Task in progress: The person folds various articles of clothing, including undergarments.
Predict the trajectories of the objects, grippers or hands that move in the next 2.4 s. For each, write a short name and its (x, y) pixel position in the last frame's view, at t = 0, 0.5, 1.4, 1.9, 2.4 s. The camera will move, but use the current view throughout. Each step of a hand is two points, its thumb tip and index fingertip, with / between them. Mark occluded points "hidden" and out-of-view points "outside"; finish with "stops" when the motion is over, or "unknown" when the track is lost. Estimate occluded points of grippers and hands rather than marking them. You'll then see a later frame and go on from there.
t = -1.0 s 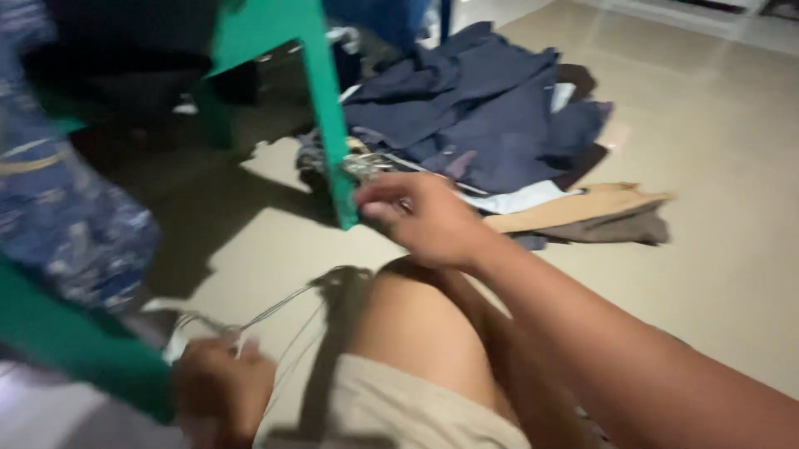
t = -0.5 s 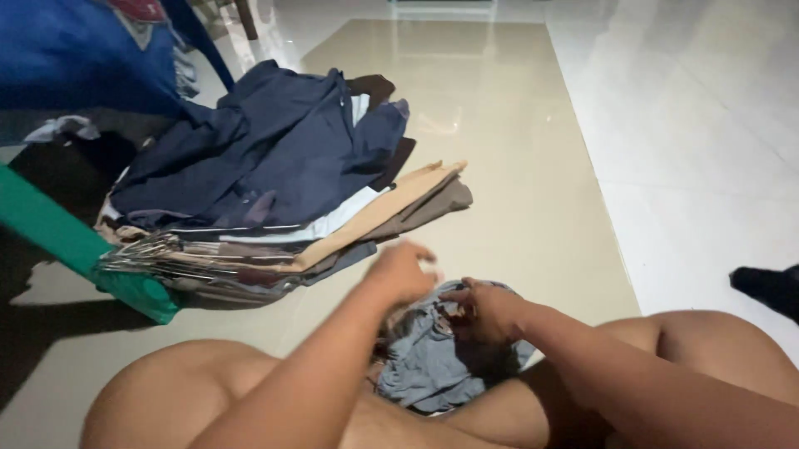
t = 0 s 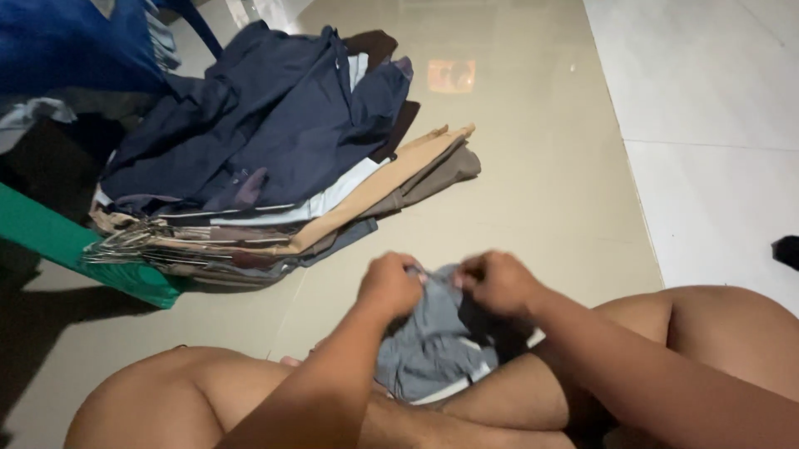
gray underwear: (437, 339) (423, 277) (502, 243) (483, 286) (440, 295)
left hand: (425, 285)/(420, 276) (385, 223)/(382, 216) (460, 269)/(446, 253) (424, 237)/(424, 242) (403, 229)/(398, 224)
right hand: (462, 290)/(458, 286) (466, 254)/(471, 265) (515, 178)/(490, 179) (527, 213)/(524, 235) (483, 258)/(473, 247)

